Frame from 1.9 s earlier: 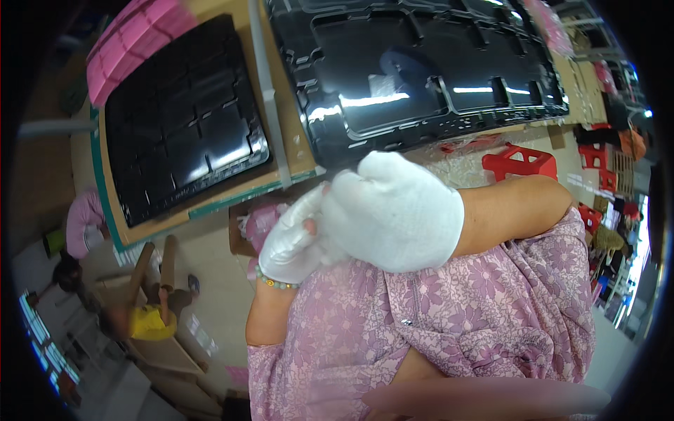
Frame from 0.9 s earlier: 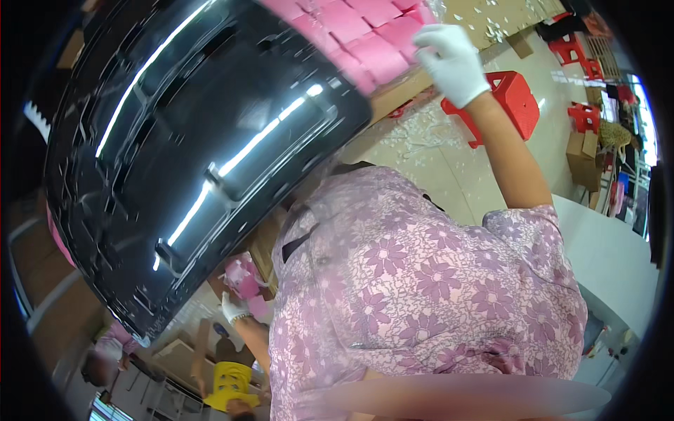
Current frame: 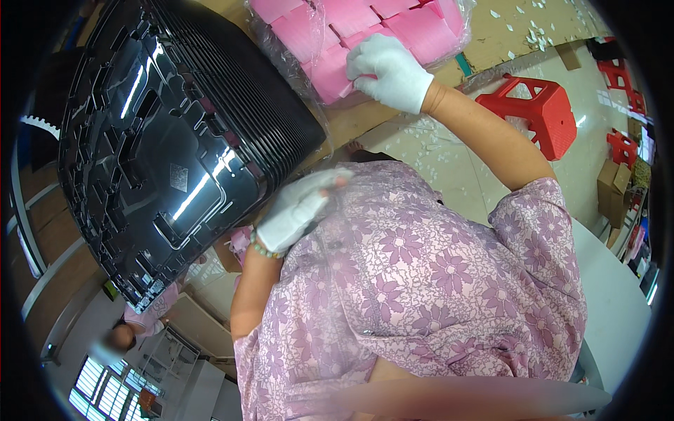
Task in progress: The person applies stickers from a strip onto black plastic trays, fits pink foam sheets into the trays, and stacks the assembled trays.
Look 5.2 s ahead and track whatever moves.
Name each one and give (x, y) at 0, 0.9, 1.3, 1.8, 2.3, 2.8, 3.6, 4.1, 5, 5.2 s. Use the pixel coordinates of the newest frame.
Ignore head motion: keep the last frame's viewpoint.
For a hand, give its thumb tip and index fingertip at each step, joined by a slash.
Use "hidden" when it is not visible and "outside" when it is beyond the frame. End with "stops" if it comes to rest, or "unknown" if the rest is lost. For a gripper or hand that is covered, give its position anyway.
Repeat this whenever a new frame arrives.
pink foam sheet with cross slots: (356, 29) (368, 116) (314, 171) (161, 195) (164, 127) (167, 154) (167, 154) (167, 154) (125, 173) (115, 171)
black plastic tray: (137, 158) (137, 158) (137, 158) (137, 158) (137, 158) (137, 158) (137, 158) (137, 158) (168, 115) (163, 99)
left hand: (327, 192)/(343, 178) (281, 117)/(316, 106) (250, 330)/(269, 278) (53, 233)/(59, 208) (74, 137)/(78, 126) (56, 184)/(46, 166) (100, 158)/(70, 130) (231, 327)/(162, 284) (201, 271)/(166, 274) (193, 275)/(155, 285)
right hand: (359, 80)/(354, 75) (423, 228)/(424, 227) (422, 36)/(370, 20) unknown

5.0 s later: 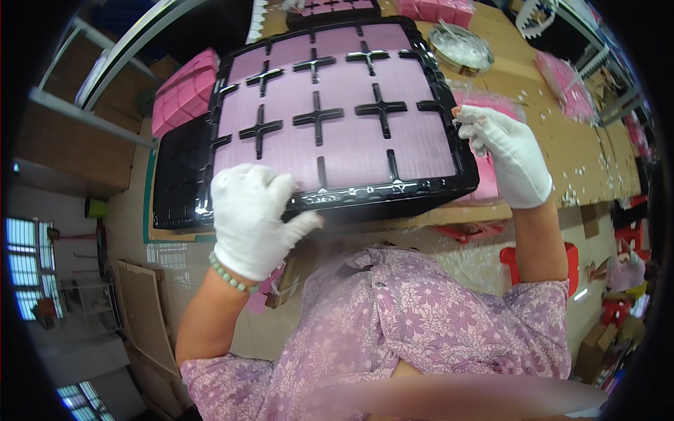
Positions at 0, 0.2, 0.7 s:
black plastic tray: (318, 116) (325, 104) (107, 162)
left hand: (309, 217)/(290, 191) (314, 210)/(289, 184) (101, 210)/(114, 210)
right hand: (470, 119)/(457, 111) (521, 84)/(499, 63) (583, 85)/(570, 66)

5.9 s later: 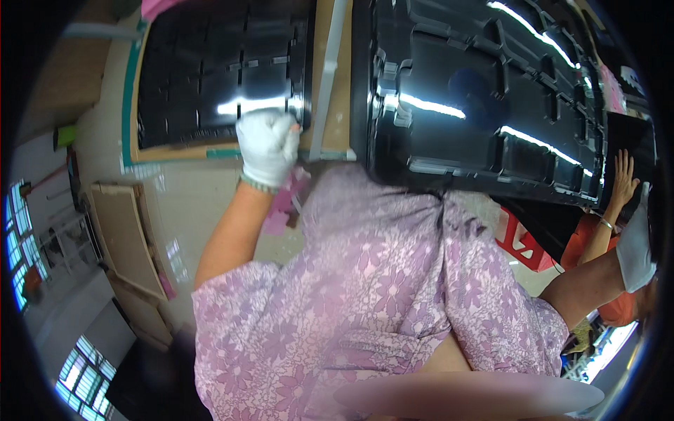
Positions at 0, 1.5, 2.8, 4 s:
black plastic tray: (226, 68) (275, 66) stops
long white sticker strip: (330, 68) outside hidden hidden

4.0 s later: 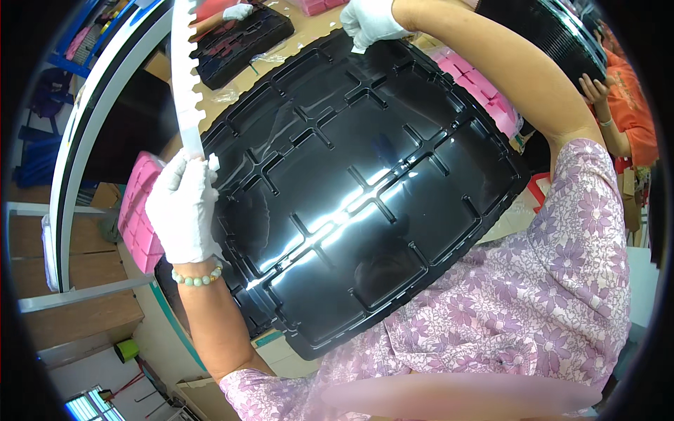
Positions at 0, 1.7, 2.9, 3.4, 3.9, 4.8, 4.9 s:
long white sticker strip: (187, 105) (221, 108) (178, 59) stops
left hand: (196, 156)/(197, 148) (220, 134)/(220, 129) (148, 166)/(142, 160) (168, 137)/(181, 98) unknown
right hand: (358, 54)/(361, 40) (296, 226)/(300, 218) (481, 136)/(482, 133) (487, 148)/(480, 145) (498, 167)/(479, 155) (491, 156)/(482, 152) (485, 174)/(475, 174)

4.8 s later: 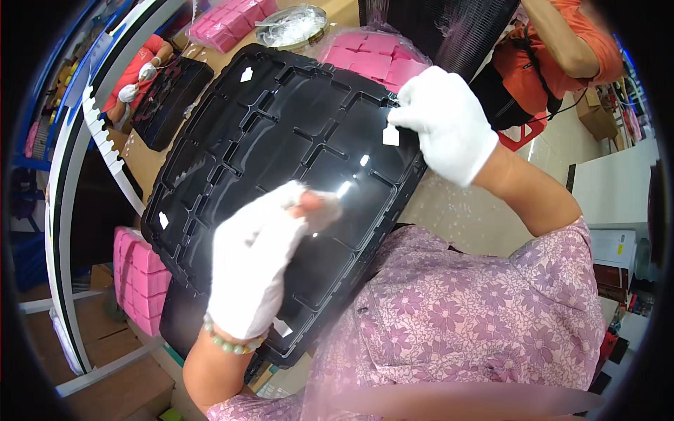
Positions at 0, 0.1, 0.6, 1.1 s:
small white sticker: (391, 135) (388, 136) (392, 136) (386, 149)
left hand: (296, 202)/(314, 197) (323, 191)/(338, 178) (311, 184)/(332, 168) (322, 178)/(329, 147)
right hand: (414, 135)/(402, 135) (411, 158)/(399, 161) (399, 129)/(403, 127) (390, 145)/(393, 141)

